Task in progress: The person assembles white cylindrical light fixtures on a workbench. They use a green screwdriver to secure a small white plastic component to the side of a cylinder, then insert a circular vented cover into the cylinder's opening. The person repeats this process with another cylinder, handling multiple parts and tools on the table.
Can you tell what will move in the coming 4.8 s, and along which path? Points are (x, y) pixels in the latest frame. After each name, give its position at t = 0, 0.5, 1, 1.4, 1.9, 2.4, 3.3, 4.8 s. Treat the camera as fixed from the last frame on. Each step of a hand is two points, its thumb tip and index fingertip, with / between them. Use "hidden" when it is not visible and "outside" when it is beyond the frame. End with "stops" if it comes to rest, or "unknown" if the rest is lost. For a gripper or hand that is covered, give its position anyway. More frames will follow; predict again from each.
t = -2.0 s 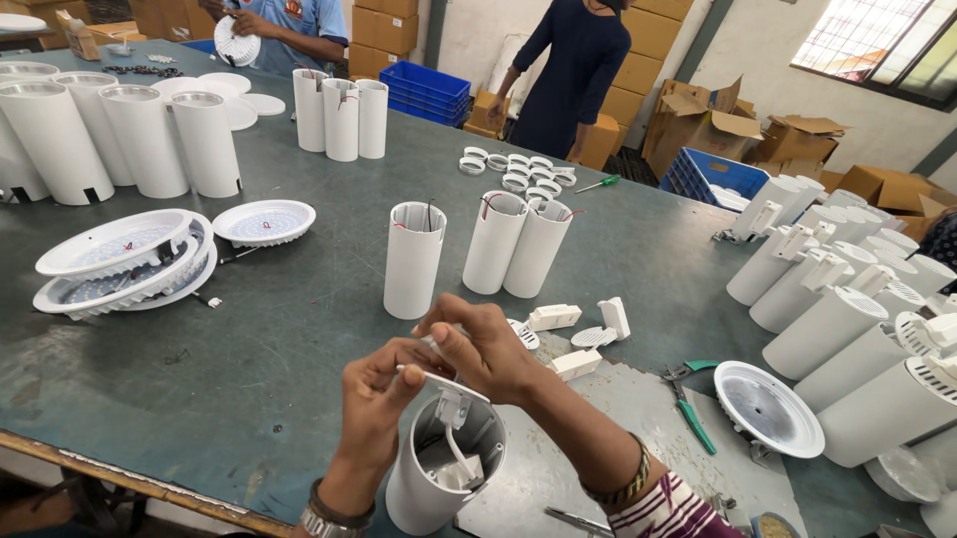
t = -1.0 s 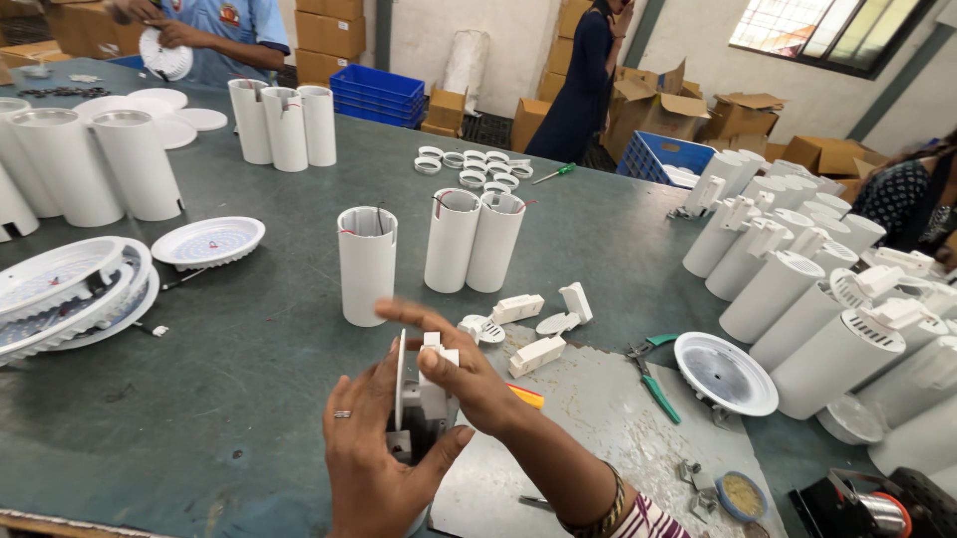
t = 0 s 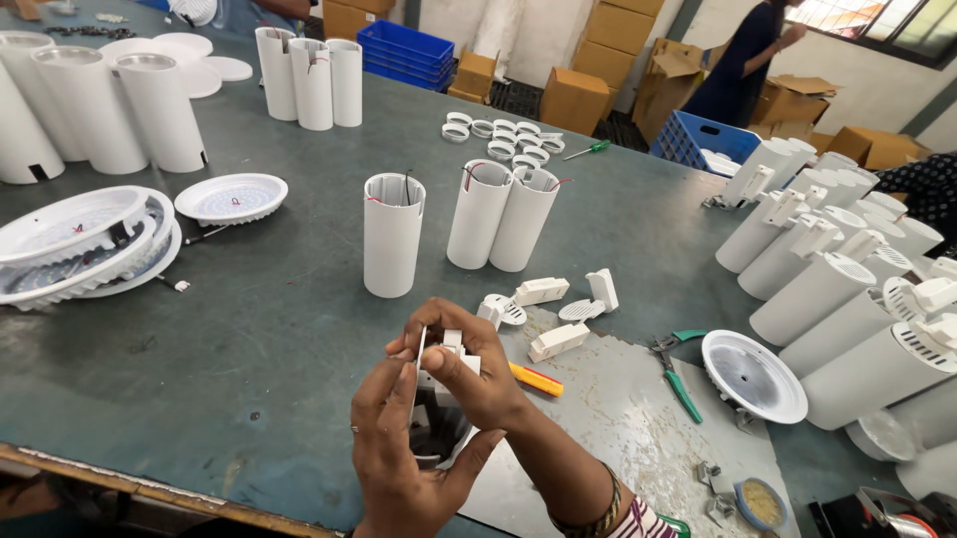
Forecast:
white cylindrical housing: (437, 433) (429, 453) (419, 444) (427, 428) (416, 451) (406, 464) (413, 459) (424, 438)
white vented cover with track adapter: (440, 368) (438, 371) (481, 341) (483, 364) (480, 321) (444, 401) (399, 407) (464, 407)
left hand: (496, 431)/(403, 368) (483, 442)/(389, 371) (461, 459)/(412, 373) (471, 470)/(433, 415) (429, 405)/(429, 366) (440, 401)/(438, 355) (481, 475)/(393, 422) (457, 416)/(381, 344)
right hand: (430, 357)/(411, 349) (421, 404)/(423, 314) (461, 354)/(466, 291) (493, 353)/(490, 288) (486, 315)/(491, 254) (446, 378)/(448, 357) (401, 409)/(436, 372) (442, 487)/(491, 384)

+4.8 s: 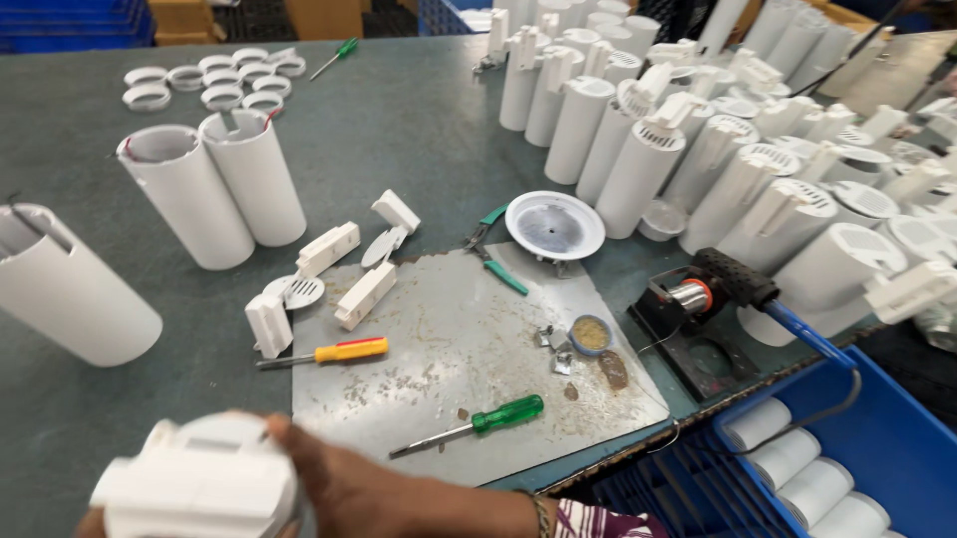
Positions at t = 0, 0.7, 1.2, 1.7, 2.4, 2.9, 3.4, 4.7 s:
white cylindrical housing: (209, 516) (477, 127) (523, 117) (528, 131) stops
white vented cover with track adapter: (206, 475) (474, 62) (529, 65) (540, 75) stops
white cylindrical housing with wires: (257, 179) (257, 179) (257, 179) (257, 179) (302, 197) (295, 436) (335, 458) (242, 512)
left hand: (227, 474)/(33, 478) (364, 516)/(349, 473) unknown
right hand: outside/(272, 402) (443, 144)/(518, 68) (495, 113)/(571, 66) (471, 140)/(530, 131) (313, 200)/(318, 174) (321, 496)/(319, 457) (366, 476)/(365, 474) (367, 481)/(379, 476)

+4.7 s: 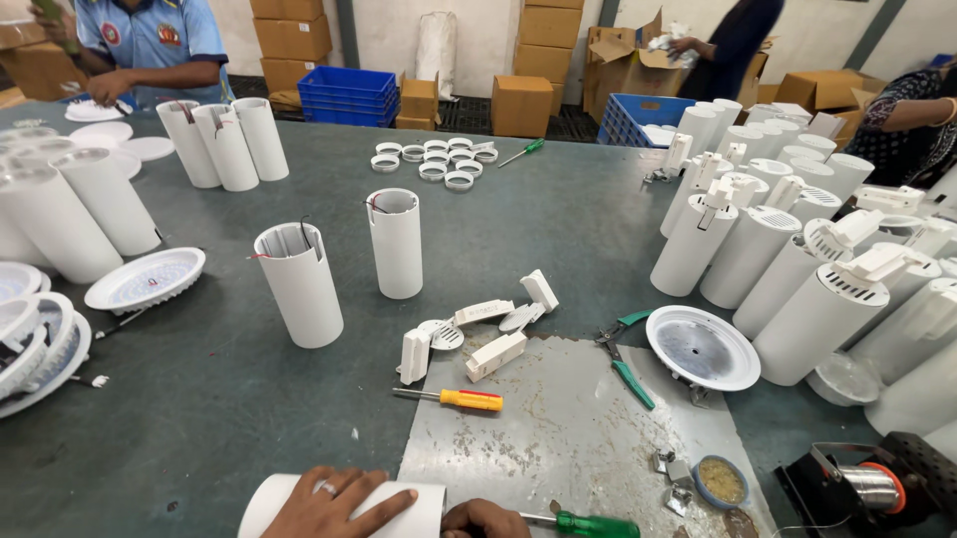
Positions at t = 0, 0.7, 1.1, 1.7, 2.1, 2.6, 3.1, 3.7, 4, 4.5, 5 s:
white cylindrical housing with wires: (341, 508) (362, 474) (368, 464) (381, 447) (382, 447) (381, 441) (379, 457) (374, 465) (377, 452) (371, 454) (376, 445)
left hand: (380, 520)/(411, 491) (449, 503)/(443, 460) (455, 503)/(440, 463) (450, 514)/(442, 517) (447, 516)/(446, 502) (449, 507)/(450, 482) (473, 461)/(453, 461) (469, 445)/(449, 453) (486, 420)/(471, 418) (448, 533)/(455, 515) (430, 526)/(450, 452)
right hand: (444, 534)/(455, 534) (447, 523)/(454, 527) (451, 526)/(457, 530) (456, 525)/(465, 530) (450, 537)/(460, 536) (454, 522)/(459, 519) (449, 526)/(447, 519) outside/(463, 532) outside outside/(467, 536) (461, 536)/(461, 527)

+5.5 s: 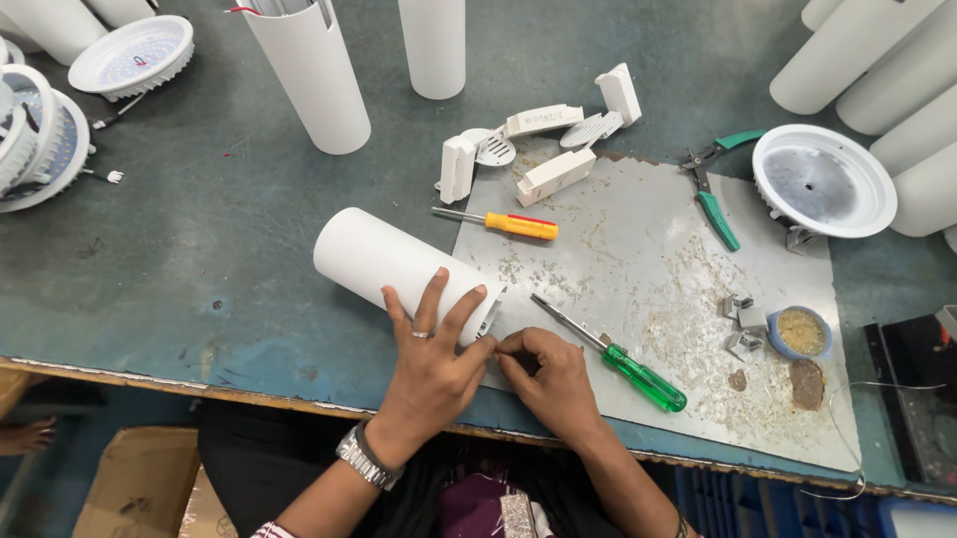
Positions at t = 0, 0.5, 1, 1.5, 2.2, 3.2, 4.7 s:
white cylindrical housing with wires: (404, 273) (410, 277) (413, 278) (414, 277) (423, 271) (429, 259) (402, 265)
yellow-handled screwdriver: (501, 223) (501, 223) (501, 223) (501, 223) (486, 221) (692, 256) (692, 256)
white rectangular LED driver: (555, 175) (555, 175) (555, 175) (555, 175) (555, 175) (541, 189) (494, 331)
white vented cover with track adapter: (604, 117) (604, 117) (604, 117) (604, 117) (604, 117) (602, 122) (570, 253)
left hand: (487, 354)/(489, 345) (469, 373)/(471, 364) (481, 373)/(475, 376) (488, 372)/(477, 376) (501, 352)/(494, 347) (503, 344)/(489, 352) (462, 364)/(454, 361)
right hand: (503, 357)/(504, 348) (499, 377)/(500, 368) (507, 378)/(499, 361) (510, 374)/(504, 363) (527, 256)/(516, 218) (555, 200)/(541, 177) (514, 373)/(496, 350)

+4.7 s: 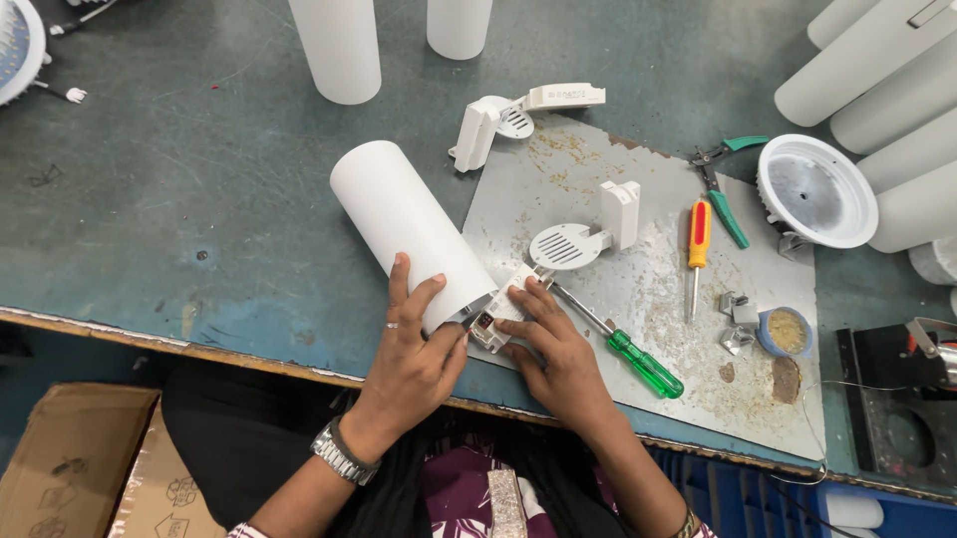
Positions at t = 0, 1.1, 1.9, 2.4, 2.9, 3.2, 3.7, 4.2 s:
white cylindrical housing with wires: (411, 232) (420, 228) (429, 224) (431, 222) (427, 217) (412, 222) (404, 225) (402, 230)
white rectangular LED driver: (504, 308) (506, 306) (511, 305) (508, 310) (502, 325) (498, 327) (490, 329) (487, 332)
white vented cover with track adapter: (586, 236) (590, 235) (617, 261) stops
left hand: (465, 339)/(457, 335) (460, 334)/(472, 296) (489, 315)/(491, 299) (481, 312)/(477, 310) (463, 317)/(478, 303) (462, 316)/(461, 305) (472, 308)/(478, 294) (450, 332)/(458, 311)
right hand: (513, 351)/(499, 327) (509, 353)/(503, 320) (508, 305)/(509, 311) (499, 304)/(506, 308) (514, 337)/(501, 301) (493, 337)/(489, 297) (483, 350)/(481, 309) (478, 352)/(478, 315)

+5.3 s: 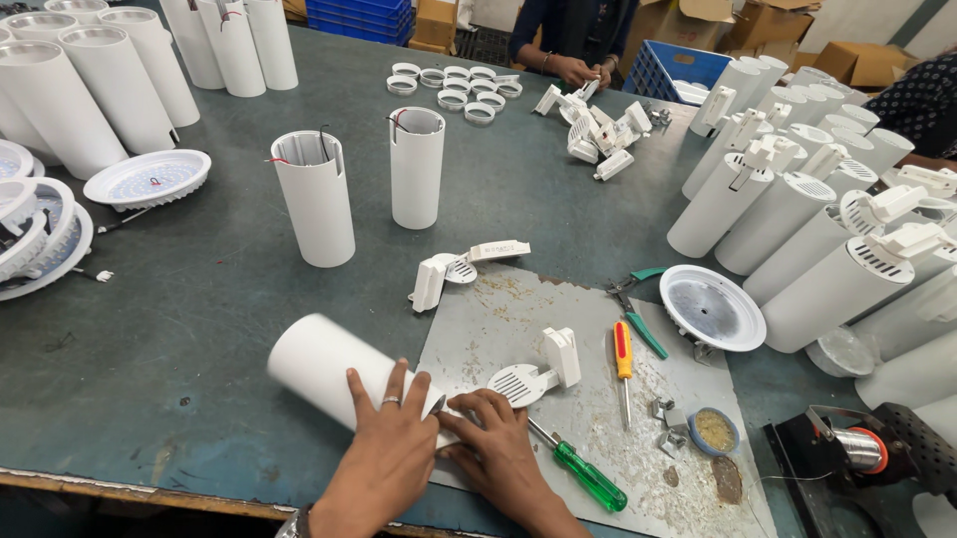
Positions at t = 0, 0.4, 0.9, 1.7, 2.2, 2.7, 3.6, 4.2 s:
white cylindrical housing with wires: (354, 380) (327, 435) (335, 395) (335, 388) (338, 380) stops
green-handled screwdriver: (568, 454) (568, 454) (568, 454) (568, 454) (568, 454) (565, 453) (668, 470) (636, 432)
left hand: (425, 453)/(422, 430) (438, 456)/(436, 445) (419, 458)/(426, 451) (424, 460)/(420, 459) (412, 446)/(410, 444) (407, 449)/(408, 449) (410, 447)/(413, 442) (414, 441)/(419, 440)
right hand: (448, 455)/(441, 417) (460, 455)/(443, 415) (463, 467)/(444, 429) (457, 461)/(452, 425) (458, 470)/(448, 432) (546, 479)/(546, 453) (681, 476)/(709, 444) (622, 441)/(675, 388)

